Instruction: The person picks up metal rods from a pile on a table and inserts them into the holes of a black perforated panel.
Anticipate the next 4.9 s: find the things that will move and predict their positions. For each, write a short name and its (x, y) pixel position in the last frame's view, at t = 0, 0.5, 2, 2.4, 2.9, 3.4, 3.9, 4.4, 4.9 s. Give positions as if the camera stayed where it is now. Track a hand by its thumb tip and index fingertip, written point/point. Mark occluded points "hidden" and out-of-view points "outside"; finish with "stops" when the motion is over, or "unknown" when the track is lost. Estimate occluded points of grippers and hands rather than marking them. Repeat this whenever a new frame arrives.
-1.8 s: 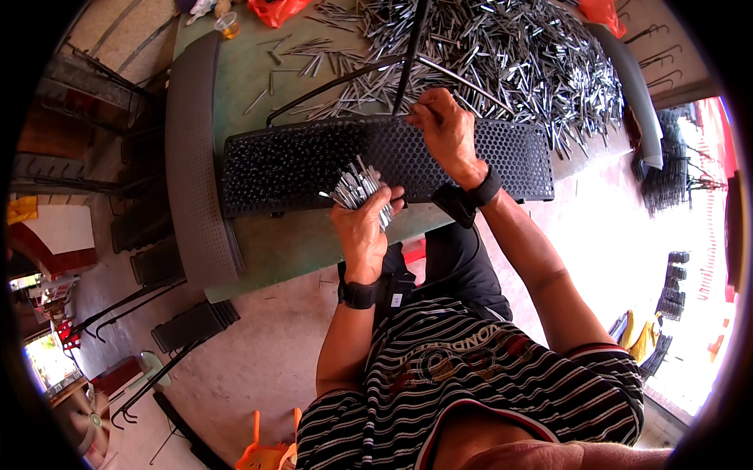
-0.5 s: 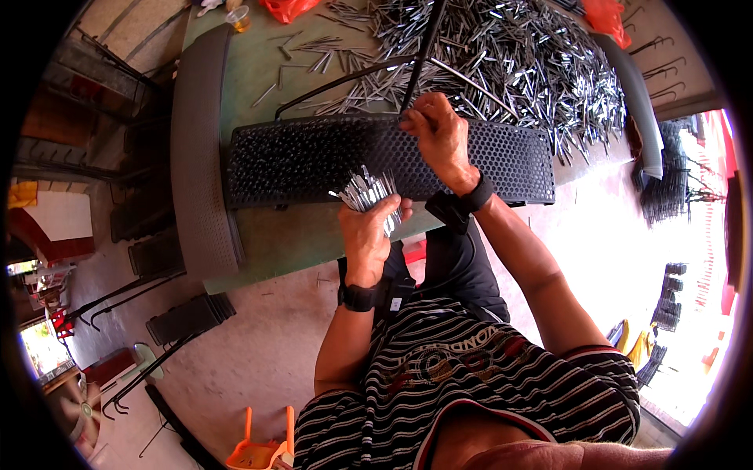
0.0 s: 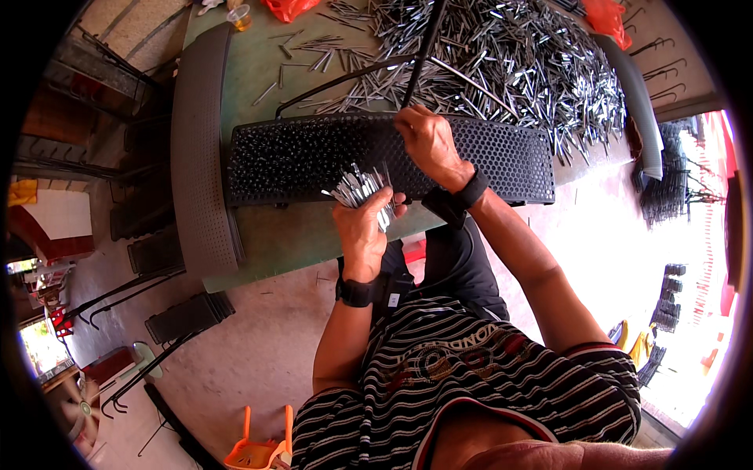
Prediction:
bundle of metal rods: (362, 195) (367, 195) (356, 201) (356, 200) (352, 199) (362, 202) (364, 207) (362, 211) (354, 210)
left hand: (388, 188)/(382, 181) (396, 192)/(387, 181) (380, 196)/(374, 187) (380, 193)/(374, 185) (377, 189)/(375, 184) (390, 193)/(389, 188) (392, 198)/(388, 191) (389, 201)/(385, 195) (377, 203)/(371, 197)
right hand: (402, 119)/(404, 117) (415, 119)/(420, 114) (399, 116)/(403, 112) (389, 125)/(395, 122) (400, 176)/(399, 166) (397, 181)/(396, 177) (395, 179)/(396, 178) (395, 189)/(396, 181) (415, 141)/(416, 131)

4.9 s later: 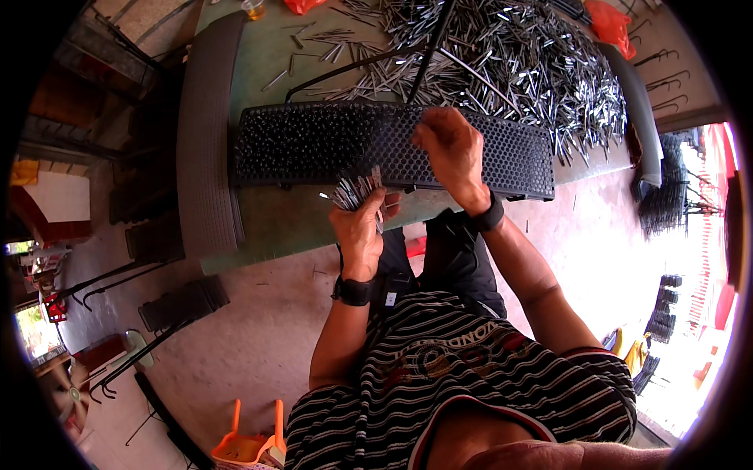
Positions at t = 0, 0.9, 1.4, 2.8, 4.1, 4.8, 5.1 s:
bundle of metal rods: (358, 195) (356, 188) (370, 183) (374, 183) (371, 185) (376, 193) (372, 192)
left hand: (381, 188)/(376, 183) (377, 179)/(373, 174) (396, 181)/(388, 169) (398, 182)/(393, 173) (396, 181)/(390, 178) (403, 192)/(396, 183) (398, 188)/(390, 180)
right hand: (421, 130)/(423, 120) (402, 118)/(404, 114) (421, 119)/(422, 115) (444, 103)/(445, 97) (428, 104)/(430, 101) (427, 114)/(427, 112) (425, 112)/(427, 107)

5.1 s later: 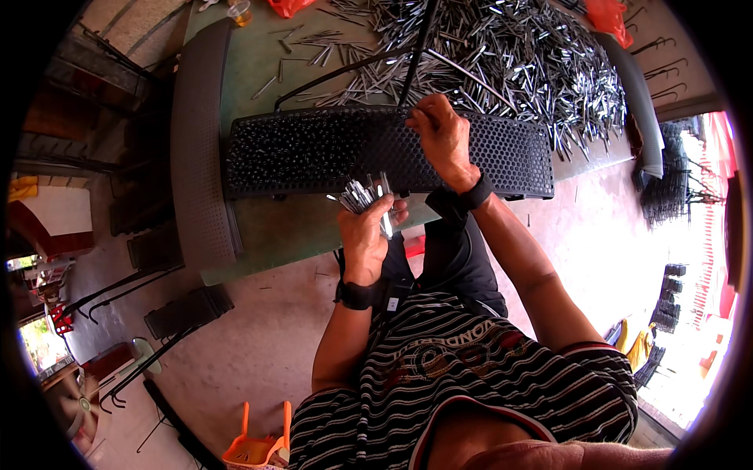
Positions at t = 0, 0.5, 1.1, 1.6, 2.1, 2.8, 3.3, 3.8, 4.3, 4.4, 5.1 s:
bundle of metal rods: (366, 199) (360, 198) (357, 201) (356, 200) (357, 200) (352, 201) stops
left hand: (391, 194)/(384, 186) (389, 190)/(381, 181) (385, 193)/(378, 185) (380, 195)/(371, 184) (384, 201)/(375, 183) (374, 198)/(368, 186) (372, 199)/(361, 184) (379, 195)/(368, 182) (371, 198)/(363, 186) (371, 196)/(363, 186) (375, 190)/(366, 182)
right hand: (417, 113)/(419, 109) (393, 164)/(393, 161) (410, 123)/(411, 119) (397, 121)/(400, 118) (405, 123)/(409, 119) (388, 123)/(392, 118) (386, 126)/(389, 122) (391, 144)/(390, 144) (390, 124)/(392, 119) (388, 126)/(388, 120) (377, 184)/(378, 184)

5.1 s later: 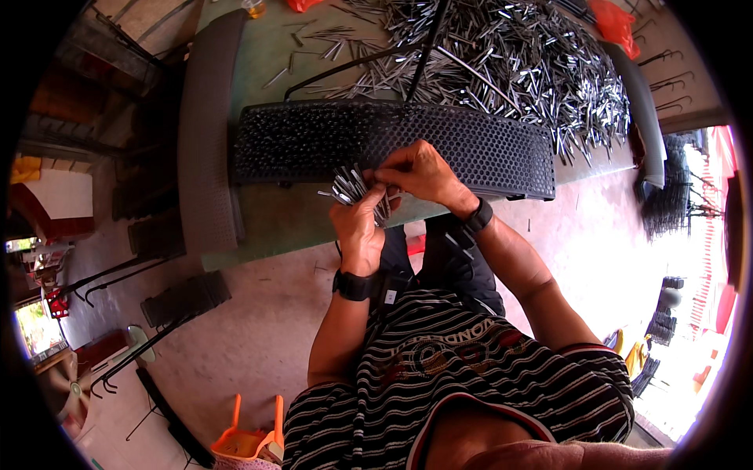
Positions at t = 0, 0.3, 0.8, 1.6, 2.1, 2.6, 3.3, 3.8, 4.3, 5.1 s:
left hand: (380, 182)/(372, 173) (380, 182)/(371, 172) (375, 194)/(364, 180) (375, 186)/(366, 177) (366, 190)/(361, 179) (379, 185)/(372, 174) (379, 185)/(373, 178) (389, 186)/(381, 173) (375, 188)/(373, 183) (382, 189)/(378, 182)
right hand: (383, 175)/(383, 176) (392, 161)/(392, 164) (396, 119)/(400, 115) (382, 163)/(386, 163) (389, 133)/(390, 127) (387, 163)/(389, 162) (403, 119)/(406, 115) (408, 123)/(409, 117) (397, 129)/(401, 124) (411, 122)/(415, 120)

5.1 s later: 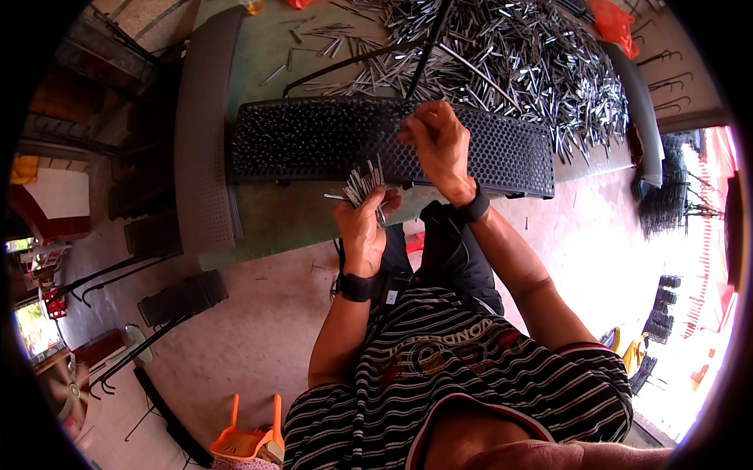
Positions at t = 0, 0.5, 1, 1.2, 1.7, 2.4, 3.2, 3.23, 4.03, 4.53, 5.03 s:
bundle of metal rods: (365, 188) (358, 190) (360, 195) (354, 199) (344, 201) (341, 202) (340, 202) (340, 202) (338, 203) (335, 204) (343, 203)
single metal rod: hidden (388, 177) (391, 152) (384, 139) hidden hidden hidden hidden hidden hidden hidden
left hand: (381, 187)/(378, 180) (375, 190)/(374, 179) (382, 192)/(376, 184) (376, 195)/(370, 187) (367, 198)/(360, 189) (359, 197)/(356, 196) (358, 199)/(355, 190) (357, 199)/(355, 191) (352, 198)/(351, 191) (351, 198)/(350, 190) (358, 200)/(356, 191)
right hand: (411, 120)/(416, 118) (389, 153)/(390, 153) (405, 134)/(401, 130) (396, 127)/(395, 120) (378, 147)/(379, 142) (381, 139)/(379, 135) (378, 144)/(378, 136) (377, 144)/(376, 138) (374, 147)/(379, 136) (366, 171)/(371, 164) (371, 177)/(372, 177)

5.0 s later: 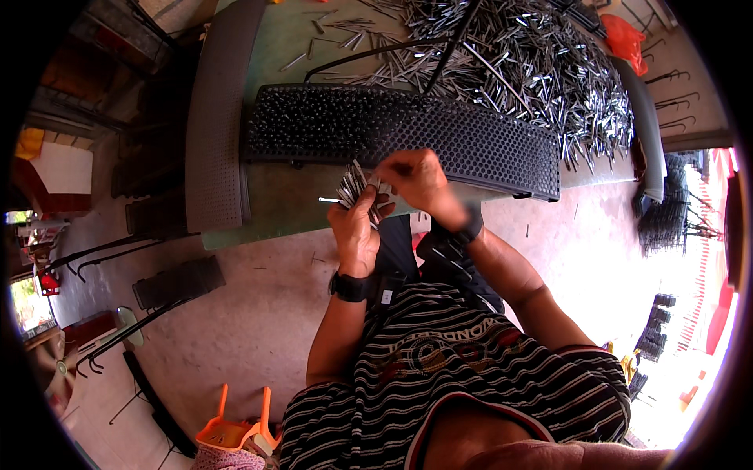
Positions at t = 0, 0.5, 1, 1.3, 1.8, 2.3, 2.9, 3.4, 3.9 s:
bundle of metal rods: (355, 189) (349, 193) (371, 183) (373, 183) (369, 184) (384, 167) (391, 180) (377, 181) (370, 178)
left hand: (371, 187)/(369, 179) (368, 189)/(365, 181) (393, 184)/(386, 175) (393, 182)/(390, 173) (388, 181)/(387, 176) (406, 163)/(399, 151) (417, 185)/(413, 179) (391, 181)/(388, 174) (385, 178)/(381, 175)
right hand: (385, 165)/(386, 165) (383, 143)/(385, 137) (402, 143)/(403, 144) (423, 114)/(427, 106) (407, 128)/(409, 127) (437, 164)/(401, 162) (397, 178)/(390, 172) (419, 116)/(422, 110) (404, 135)/(409, 134)

